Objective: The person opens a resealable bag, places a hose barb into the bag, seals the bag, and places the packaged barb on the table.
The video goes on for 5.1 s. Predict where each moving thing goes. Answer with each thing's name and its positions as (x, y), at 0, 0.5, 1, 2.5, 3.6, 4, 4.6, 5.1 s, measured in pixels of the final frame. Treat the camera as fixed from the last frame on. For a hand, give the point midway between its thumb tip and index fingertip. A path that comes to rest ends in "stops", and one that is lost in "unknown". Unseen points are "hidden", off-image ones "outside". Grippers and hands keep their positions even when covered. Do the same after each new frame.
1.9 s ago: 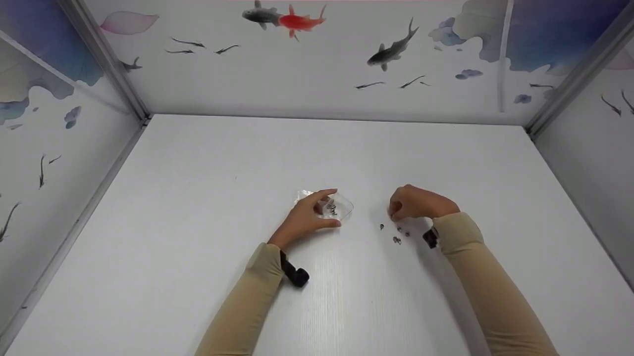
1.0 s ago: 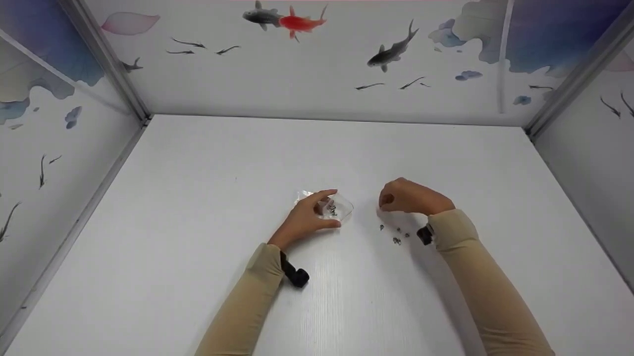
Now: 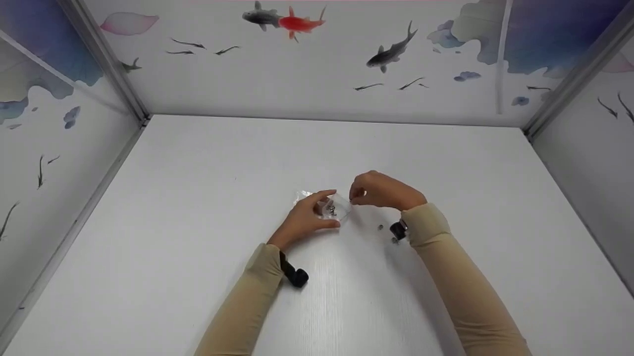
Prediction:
small metal hose barb: (380, 226) (380, 226) (380, 226) (379, 227) (371, 219) (366, 212) (353, 206) (346, 202)
right hand: (356, 204) (351, 203) (355, 204) (383, 230) (376, 223) (372, 216) (359, 207) (351, 205)

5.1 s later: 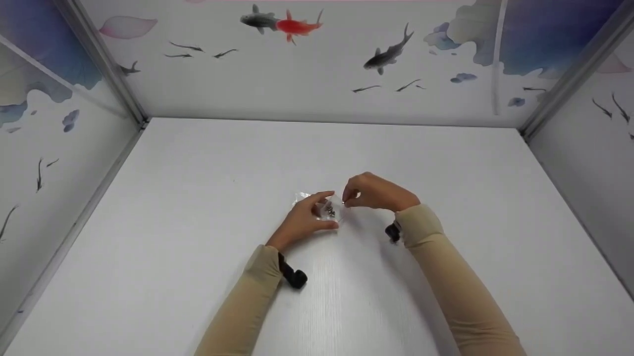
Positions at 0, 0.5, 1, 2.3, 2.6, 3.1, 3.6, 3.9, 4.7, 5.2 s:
small metal hose barb: hidden hidden hidden (393, 231) (393, 230) (390, 224) (378, 209) (366, 203) (341, 205) hidden
right hand: (350, 206) (349, 206) (360, 205) (397, 232) (398, 232) (396, 225) (383, 212) (371, 204) (345, 206) (346, 207)

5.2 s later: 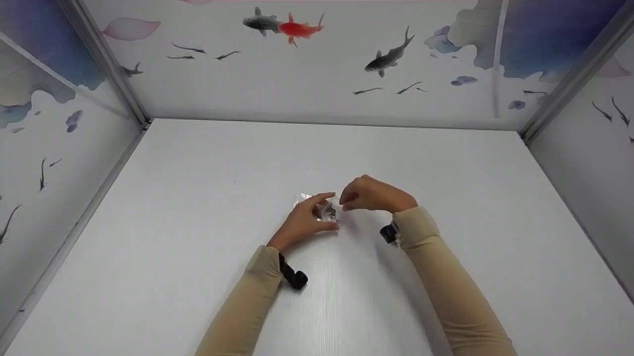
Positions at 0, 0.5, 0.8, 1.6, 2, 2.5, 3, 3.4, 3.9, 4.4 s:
small metal hose barb: (404, 237) (404, 237) (404, 237) (404, 237) (404, 237) (401, 236) (397, 235) (390, 228) (373, 215) (353, 208)
right hand: (346, 208) (365, 214) (378, 217) (403, 233) (408, 238) (405, 238) (402, 236) (396, 230) (379, 218) (358, 210)

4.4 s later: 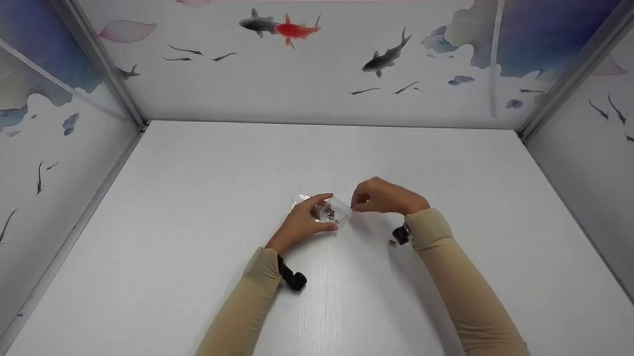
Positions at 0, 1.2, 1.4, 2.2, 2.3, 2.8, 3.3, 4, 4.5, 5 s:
small metal hose barb: (391, 242) (391, 242) (391, 242) (391, 242) (391, 242) (386, 237) (382, 230) (380, 229) (371, 220) (355, 213)
right hand: (357, 210) (362, 216) (370, 221) (393, 239) (392, 241) (388, 237) (386, 231) (385, 233) (377, 224) (359, 216)

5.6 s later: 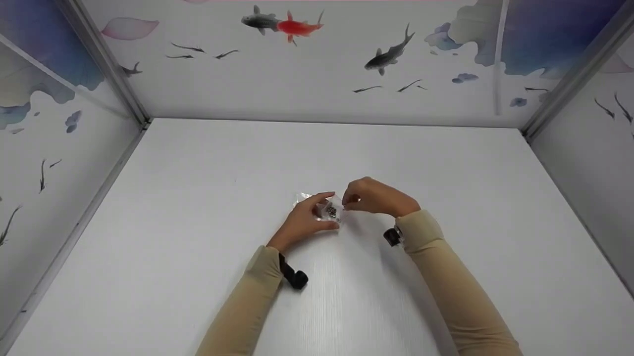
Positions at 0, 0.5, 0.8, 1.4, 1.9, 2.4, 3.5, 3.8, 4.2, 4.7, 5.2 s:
small metal hose barb: (397, 242) (397, 242) (397, 242) (397, 242) (397, 242) (395, 242) (377, 231) (370, 219) (354, 209) (343, 208) hidden
right hand: (349, 209) (352, 212) (362, 218) (387, 225) (398, 239) (400, 244) (384, 233) (374, 223) (359, 211) (349, 211) (348, 210)

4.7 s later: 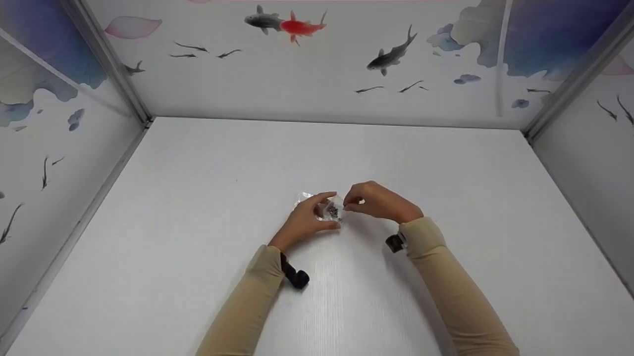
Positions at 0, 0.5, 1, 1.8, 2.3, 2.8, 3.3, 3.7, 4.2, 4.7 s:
clear resealable plastic bag: (331, 209) (331, 209) (332, 209) (332, 212) (331, 222) (343, 208) (349, 205) stops
left hand: (343, 210) (343, 210) (342, 201) (341, 199) (336, 194) (337, 185) (337, 182) (336, 183) (338, 184) (342, 184)
right hand: (350, 211) (349, 210) (350, 210) (348, 230) (357, 212) (372, 188) (374, 183) (374, 184) (374, 185) (369, 187)

